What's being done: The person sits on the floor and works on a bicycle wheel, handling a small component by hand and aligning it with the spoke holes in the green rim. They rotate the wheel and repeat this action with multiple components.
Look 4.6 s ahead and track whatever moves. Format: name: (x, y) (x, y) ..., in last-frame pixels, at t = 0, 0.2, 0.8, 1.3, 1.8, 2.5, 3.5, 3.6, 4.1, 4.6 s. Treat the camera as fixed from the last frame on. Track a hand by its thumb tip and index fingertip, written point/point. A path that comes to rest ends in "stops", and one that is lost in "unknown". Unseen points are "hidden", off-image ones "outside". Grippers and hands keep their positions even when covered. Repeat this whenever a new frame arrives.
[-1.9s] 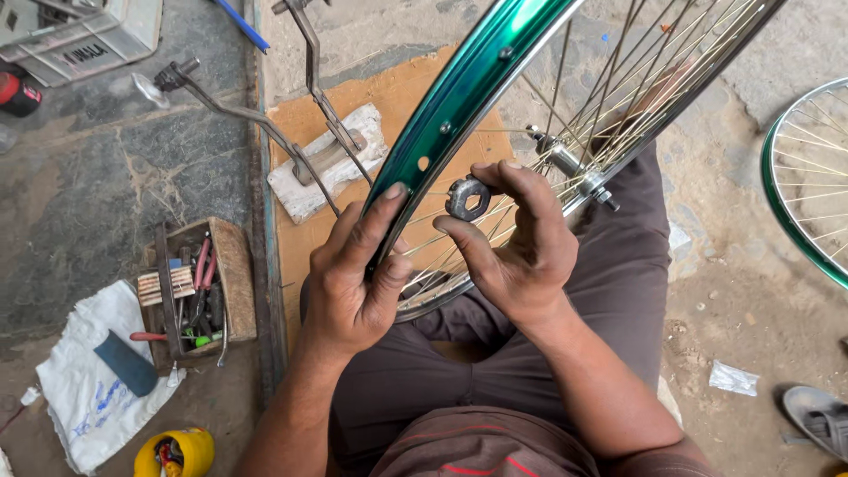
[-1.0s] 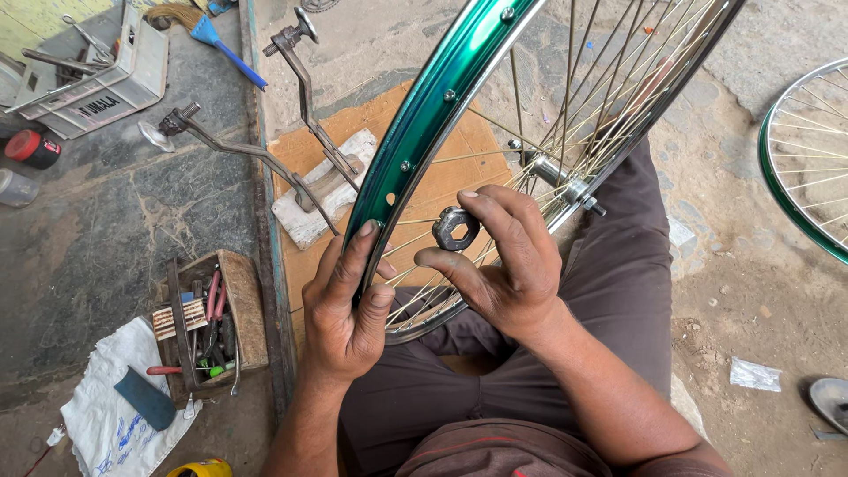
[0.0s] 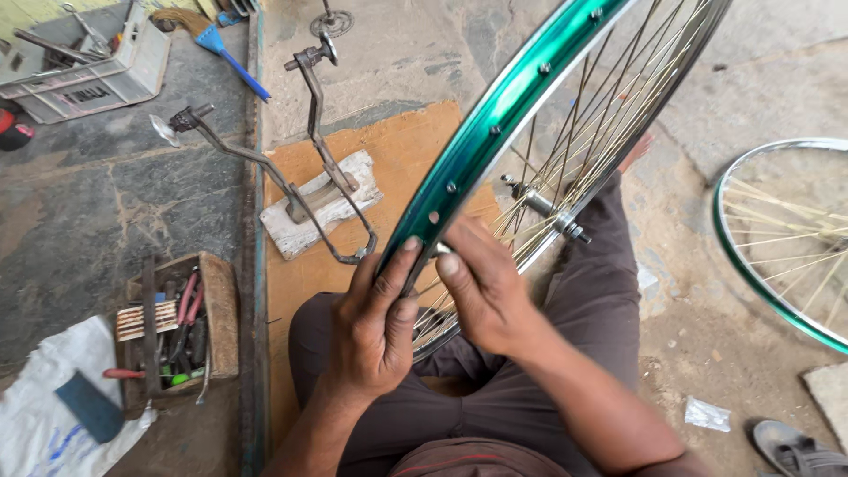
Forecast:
green-rimmed spoked bicycle wheel: (543, 186) (533, 193) (549, 176) (553, 179) (538, 176) (565, 205) (567, 212) (558, 212) (567, 195) (597, 193)
round metal spoke wrench: (444, 248) (452, 259) hidden hidden hidden (460, 217) (436, 231) (428, 226) (446, 229) (491, 204)
left hand: (413, 298)/(414, 242) (419, 300)/(421, 244) (477, 309)/(447, 240) (487, 310)/(444, 243) (469, 295)/(419, 234) (424, 269)/(418, 217) (410, 264)/(410, 218) (406, 267)/(405, 220) (420, 272)/(420, 227) (448, 245)/(447, 205)
right hand: (443, 253)/(419, 237) (453, 274)/(430, 239) (489, 242)/(510, 222) (532, 267)/(523, 225) (487, 272)/(471, 243) (462, 239)/(474, 204) (427, 245)/(424, 221) (431, 233)/(433, 211) (422, 230)/(449, 207) (463, 230)/(487, 184)

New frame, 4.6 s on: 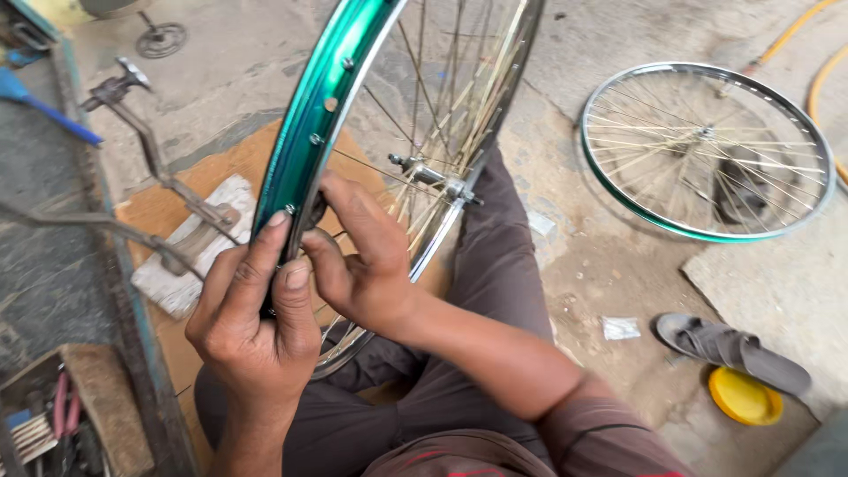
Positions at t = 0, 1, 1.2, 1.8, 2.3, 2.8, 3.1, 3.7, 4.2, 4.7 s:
green-rimmed spoked bicycle wheel: (417, 166) (413, 162) (398, 162) (400, 170) (400, 179) (397, 148) (402, 160) (395, 175) (413, 191) (426, 191)
round metal spoke wrench: (315, 209) (314, 251) (290, 243) (285, 240) (311, 258) (329, 232) (295, 256) (308, 223) (319, 235) (302, 247)
left hand: (287, 265)/(269, 226) (285, 306)/(265, 268) (276, 302)/(252, 257) (273, 302)/(248, 255) (285, 312)/(262, 265) (308, 301)/(272, 255) (280, 305)/(255, 248) (282, 299)/(261, 247) (301, 314)/(279, 258) (290, 316)/(272, 259)
right hand: (298, 245)/(302, 191) (306, 255)/(296, 203) (285, 303)/(275, 247) (300, 240)/(301, 189) (323, 294)/(295, 234) (329, 248)/(346, 191) (302, 242)/(290, 263) (315, 244)/(306, 226) (326, 232)/(313, 202) (307, 247)/(284, 239)

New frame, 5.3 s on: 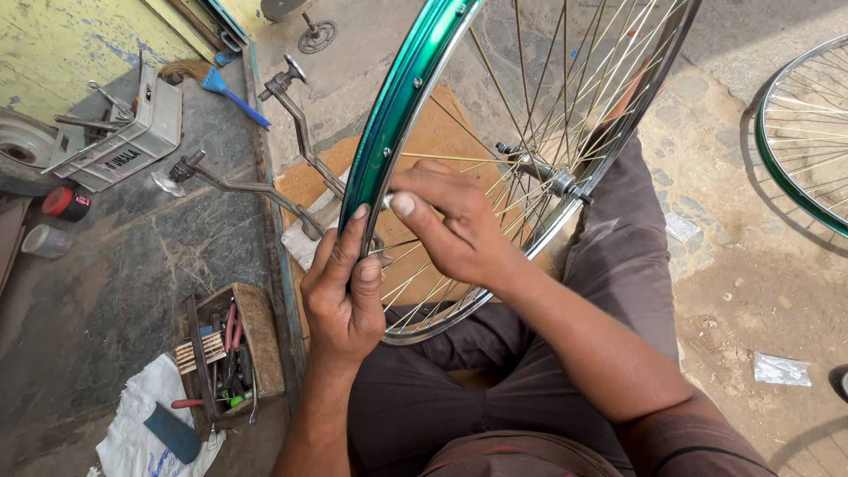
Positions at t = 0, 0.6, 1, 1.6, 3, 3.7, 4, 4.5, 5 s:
green-rimmed spoked bicycle wheel: (527, 162) (534, 165) (531, 165) (520, 141) (527, 158) (514, 117) (519, 95) (525, 105) (519, 110)
round metal spoke wrench: (388, 201) (413, 206) (417, 207) (466, 206) (422, 213) hidden hidden hidden hidden
left hand: (374, 256)/(364, 207) (389, 255)/(381, 208) (390, 255)/(384, 207) (424, 260)/(405, 214) (398, 274)/(388, 220) (463, 269)/(447, 215) (484, 269)/(466, 213) (486, 267)/(427, 206) (474, 274)/(438, 219)
right hand: (399, 203)/(381, 194) (407, 221)/(401, 195) (421, 213)/(416, 162) (453, 232)/(458, 183) (403, 225)/(408, 200) (456, 209)/(468, 178) (474, 198)/(505, 178) (497, 210)/(500, 182) (508, 188)/(511, 148)

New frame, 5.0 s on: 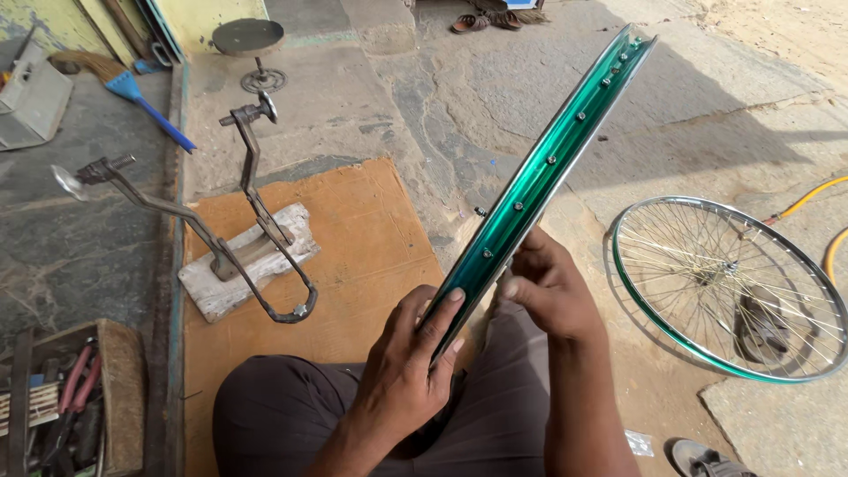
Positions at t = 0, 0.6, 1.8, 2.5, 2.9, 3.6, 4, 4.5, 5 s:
green-rimmed spoked bicycle wheel: (533, 201) (532, 206) (487, 211) (487, 202) (491, 236) (488, 245) (487, 240) (492, 244) (485, 236)
round metal spoke wrench: hidden hidden hidden hidden (429, 300) (415, 295) (442, 270) (402, 278) (384, 263)
left hand: (466, 338)/(452, 282) (436, 334)/(432, 273) (435, 349)/(370, 284) (424, 350)/(421, 285) (418, 344)/(403, 283) (406, 341)/(389, 291) (418, 317)/(400, 272) (393, 322)/(383, 268) (371, 316)/(363, 266)
right hand: (498, 262)/(500, 229) (461, 274)/(436, 279) (452, 282)/(428, 256) (443, 294)/(438, 255) (440, 291)/(410, 267) (412, 298)/(427, 260) (408, 284)/(428, 235) (411, 265)/(392, 254) (388, 292)/(370, 251)

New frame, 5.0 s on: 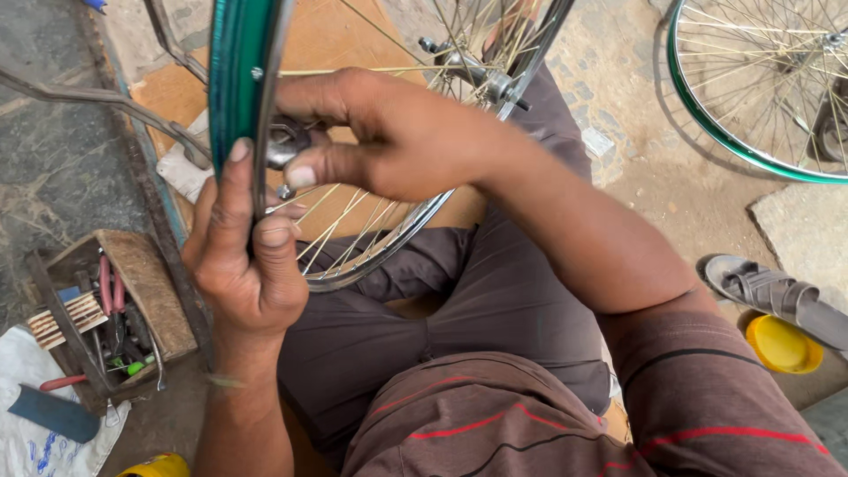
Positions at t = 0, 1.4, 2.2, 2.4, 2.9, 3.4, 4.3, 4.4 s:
green-rimmed spoked bicycle wheel: (424, 73) (438, 37) (431, 78) (409, 114) (426, 117) (418, 89) (444, 53) (449, 51)
round metal spoke wrench: (285, 143) hidden (330, 165) (287, 177) (286, 152) (340, 178) (337, 154) (360, 145)
left hand: (284, 217)/(253, 154) (370, 208)/(337, 155) (278, 216)/(265, 168) (252, 227)/(236, 173) (259, 224)/(242, 169) (291, 222)/(262, 166) (306, 237)/(262, 187) (302, 228)/(254, 181)
right hand: (299, 183)/(262, 130) (372, 147)/(391, 71) (288, 182)/(287, 114) (298, 216)/(271, 148) (297, 203)/(281, 159) (298, 177)/(277, 145) (334, 153)/(336, 130) (357, 151)/(356, 128)

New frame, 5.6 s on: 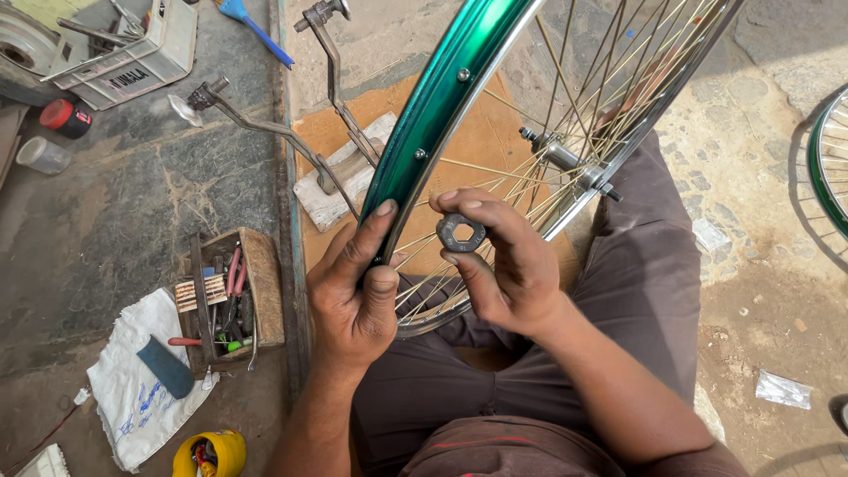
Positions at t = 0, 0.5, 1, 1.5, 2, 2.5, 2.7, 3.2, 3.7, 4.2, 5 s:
green-rimmed spoked bicycle wheel: (556, 152) (551, 154) (571, 139) (549, 152) (509, 143) (488, 143) (507, 157) (496, 150) (508, 179) (508, 220) (504, 220)
round metal spoke wrench: (461, 232) (419, 218) (429, 224) (448, 215) (460, 220) hidden hidden hidden hidden hidden hidden
left hand: (396, 274)/(385, 206) (392, 268)/(385, 208) (400, 261)/(398, 211) (420, 259)/(411, 209) (428, 262)/(419, 213) (455, 259)/(429, 214) (467, 260)/(444, 212) (474, 254)/(451, 206) (470, 262)/(443, 244) (504, 299)/(473, 258) (513, 280)/(490, 237)
right hand: (452, 257)/(466, 204) (421, 224)/(411, 191) (436, 229)/(406, 190) (425, 211)/(422, 194) (454, 225)/(461, 186) (498, 215)/(476, 192) (506, 216)/(474, 192) (515, 209)/(491, 178) (495, 228)/(514, 169) (513, 250)/(517, 203) (530, 223)/(543, 179)

